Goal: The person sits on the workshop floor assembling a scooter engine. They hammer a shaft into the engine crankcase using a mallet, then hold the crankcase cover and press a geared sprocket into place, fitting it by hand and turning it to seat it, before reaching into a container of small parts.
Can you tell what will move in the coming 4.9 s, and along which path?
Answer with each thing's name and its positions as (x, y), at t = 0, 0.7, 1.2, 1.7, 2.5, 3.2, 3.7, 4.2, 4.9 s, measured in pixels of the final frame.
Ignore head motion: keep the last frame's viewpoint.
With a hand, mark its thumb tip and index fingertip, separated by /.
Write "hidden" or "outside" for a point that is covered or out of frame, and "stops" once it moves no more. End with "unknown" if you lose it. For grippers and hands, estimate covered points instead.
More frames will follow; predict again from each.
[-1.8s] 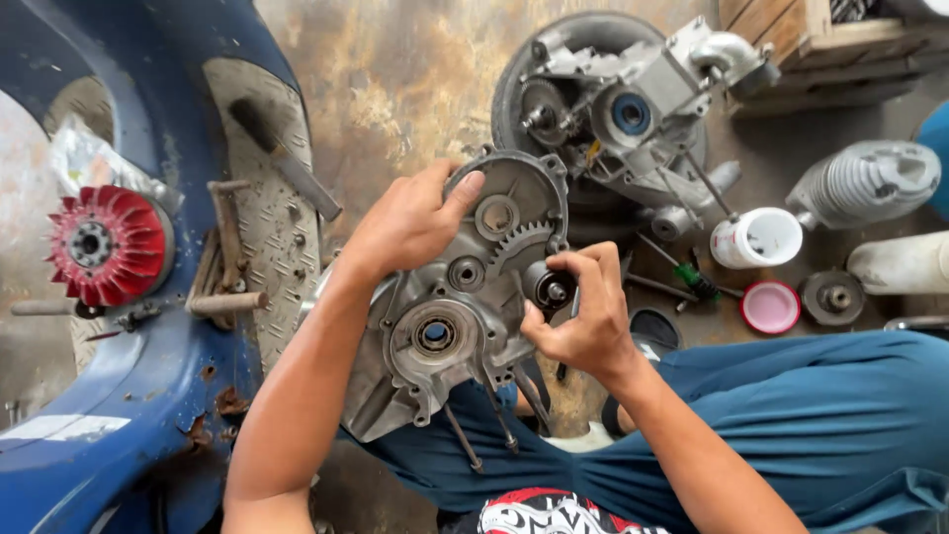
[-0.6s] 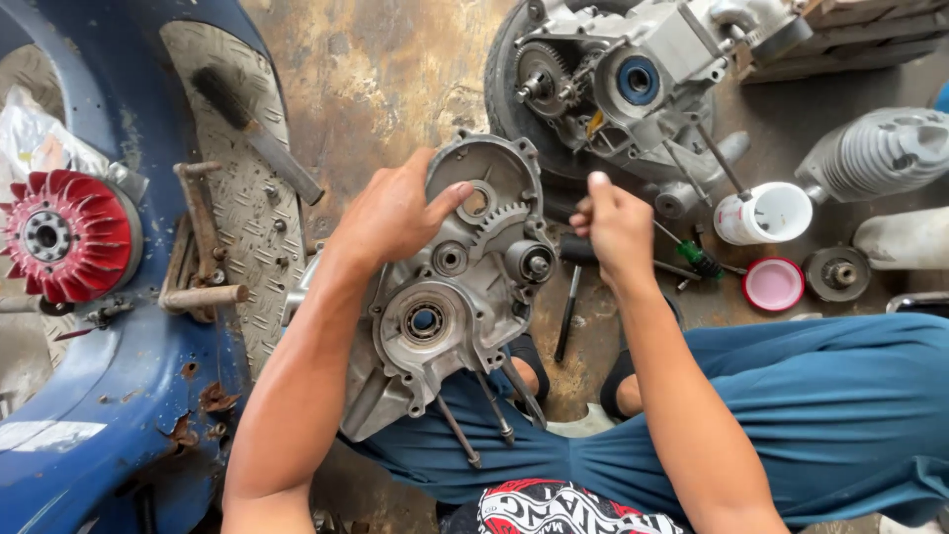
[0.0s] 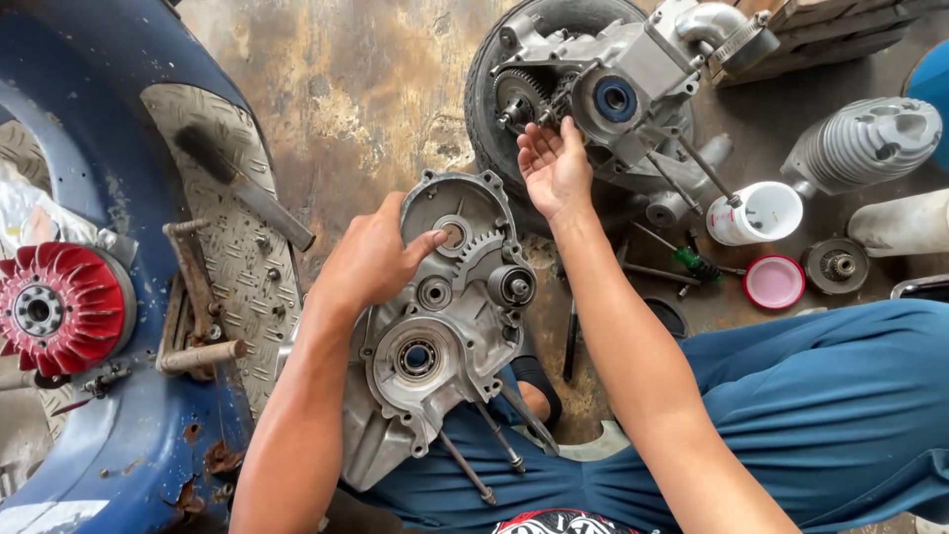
left hand: (432, 238)/(409, 213) (435, 242)/(410, 212) (436, 245)/(408, 214) (439, 245)/(410, 210) (438, 229)/(408, 211) (435, 233)/(406, 214) (435, 230)/(402, 213) (424, 232)/(405, 215) (408, 231)/(398, 217)
right hand: (571, 116)/(547, 127) (570, 122)/(536, 119) (569, 125)/(538, 130) (570, 119)/(539, 126) (572, 118)/(538, 127) (565, 122)/(539, 132) (569, 126)/(535, 135) (515, 226)/(513, 241) (511, 387)/(519, 389)

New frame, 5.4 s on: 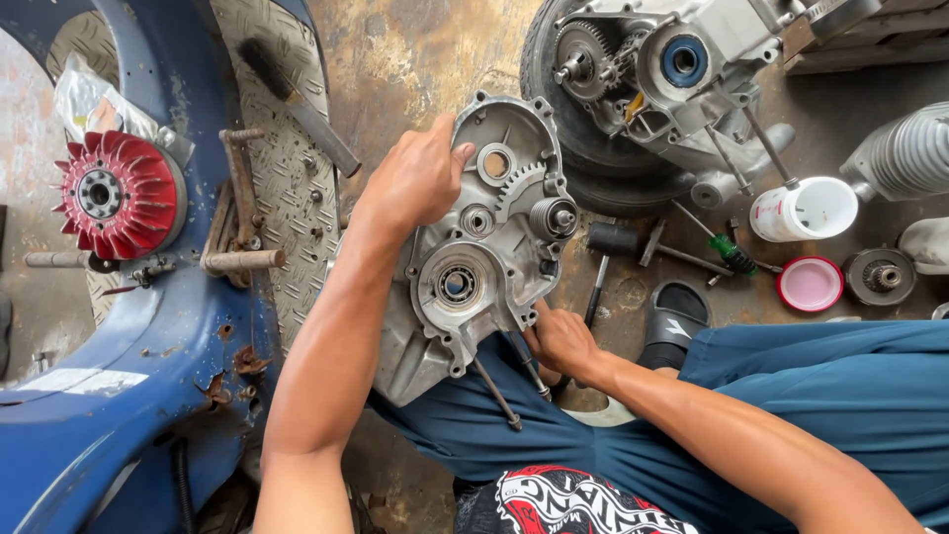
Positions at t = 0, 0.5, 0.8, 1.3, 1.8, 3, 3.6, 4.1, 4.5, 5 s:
silver crankcase half with toothed sector gear: (470, 249) (468, 245) (468, 242) (474, 253) (477, 258) (490, 257) (494, 255) stops
left hand: (464, 151)/(449, 151) (485, 153)/(444, 145) (503, 203)/(440, 139) (500, 224)/(453, 147) (504, 229)/(455, 159) (488, 162)/(476, 152) (490, 160)/(481, 142) stops
right hand: (523, 327)/(538, 322) (548, 297)/(566, 288) (542, 300)/(558, 291) (548, 346)/(564, 327) (516, 245)/(508, 213) (518, 232)/(509, 226) (533, 232)/(515, 215) (531, 225)/(514, 225) (520, 232)/(521, 215) (525, 221)/(522, 219)

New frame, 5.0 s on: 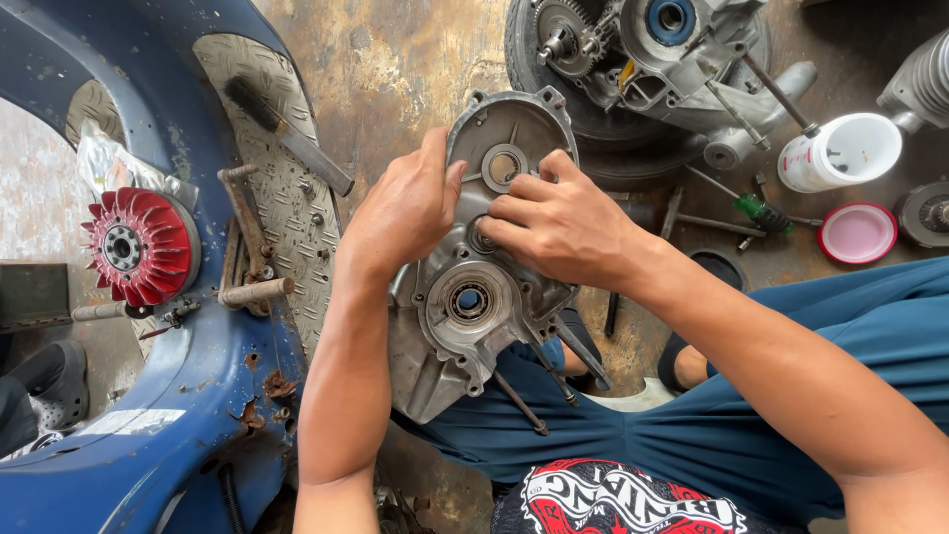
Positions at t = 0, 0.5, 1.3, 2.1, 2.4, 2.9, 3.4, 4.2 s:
right hand: (492, 225)/(491, 223) (492, 231)/(498, 219) (506, 241)/(494, 218) (502, 241)/(499, 222) (493, 238)/(496, 222) (496, 235)/(494, 221) (491, 240)/(501, 220) (500, 244)/(509, 223)

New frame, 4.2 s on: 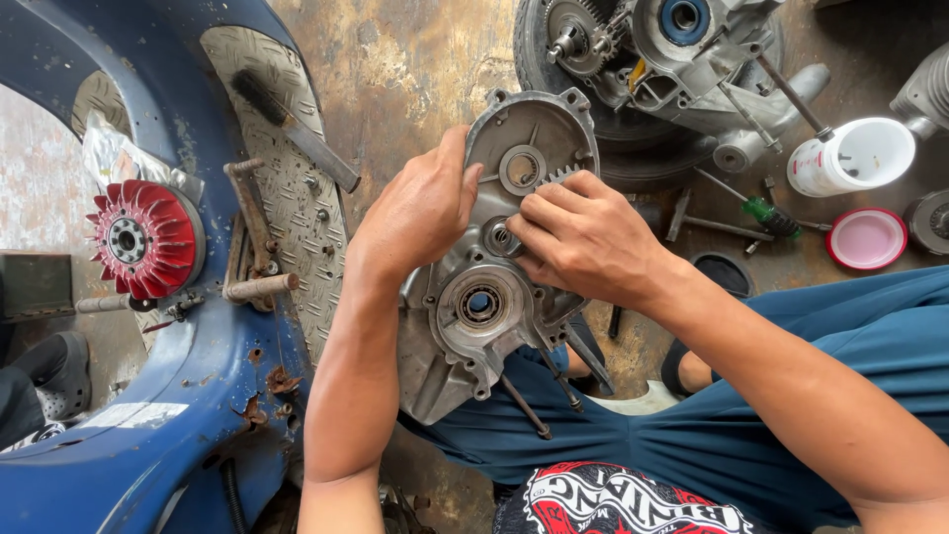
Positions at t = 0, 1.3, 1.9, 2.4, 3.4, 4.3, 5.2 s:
right hand: (515, 244)/(524, 222) (513, 242)/(520, 220) (526, 236)/(512, 211) (526, 223)/(515, 218) (523, 248)/(509, 229) (517, 249)/(514, 231) (523, 244)/(513, 211)

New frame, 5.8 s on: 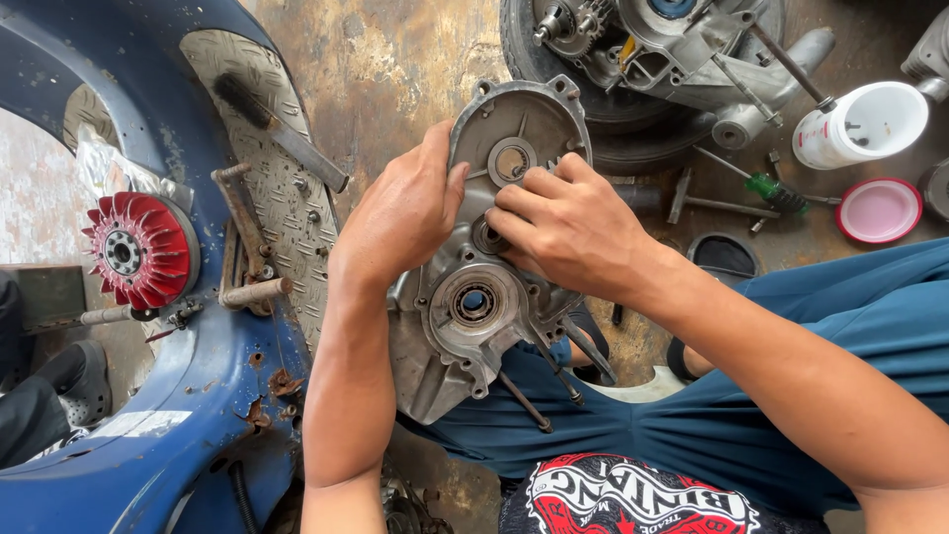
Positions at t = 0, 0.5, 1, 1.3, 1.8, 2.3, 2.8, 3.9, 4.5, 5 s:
left hand: (458, 170)/(453, 133) (450, 169)/(447, 135) (455, 173)/(452, 137) (450, 175)/(447, 139) (449, 179)/(446, 142) (447, 180)/(444, 143) (446, 181)/(440, 143) (442, 167)/(431, 133) (444, 208)/(441, 139) (440, 207)/(438, 138)
right hand: (497, 234)/(498, 216) (507, 239)/(515, 178) (511, 244)/(516, 184) (513, 252)/(523, 178) (564, 281)/(586, 137) (562, 272)/(576, 159) (552, 265)/(574, 154) (541, 253)/(570, 141) (526, 257)/(580, 136) (494, 265)/(488, 223)

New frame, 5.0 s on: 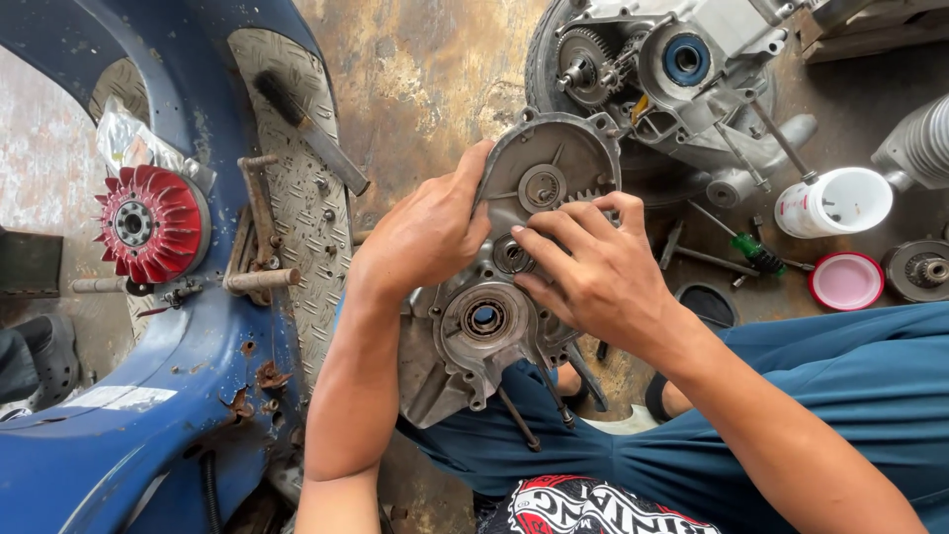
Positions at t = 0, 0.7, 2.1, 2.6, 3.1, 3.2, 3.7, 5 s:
right hand: (517, 272)/(519, 231) (523, 265)/(531, 244) (523, 247)/(520, 233) (534, 242)/(519, 229) (550, 279)/(544, 272) (551, 278)/(543, 270) (568, 276)/(528, 260) (527, 258)/(516, 239)

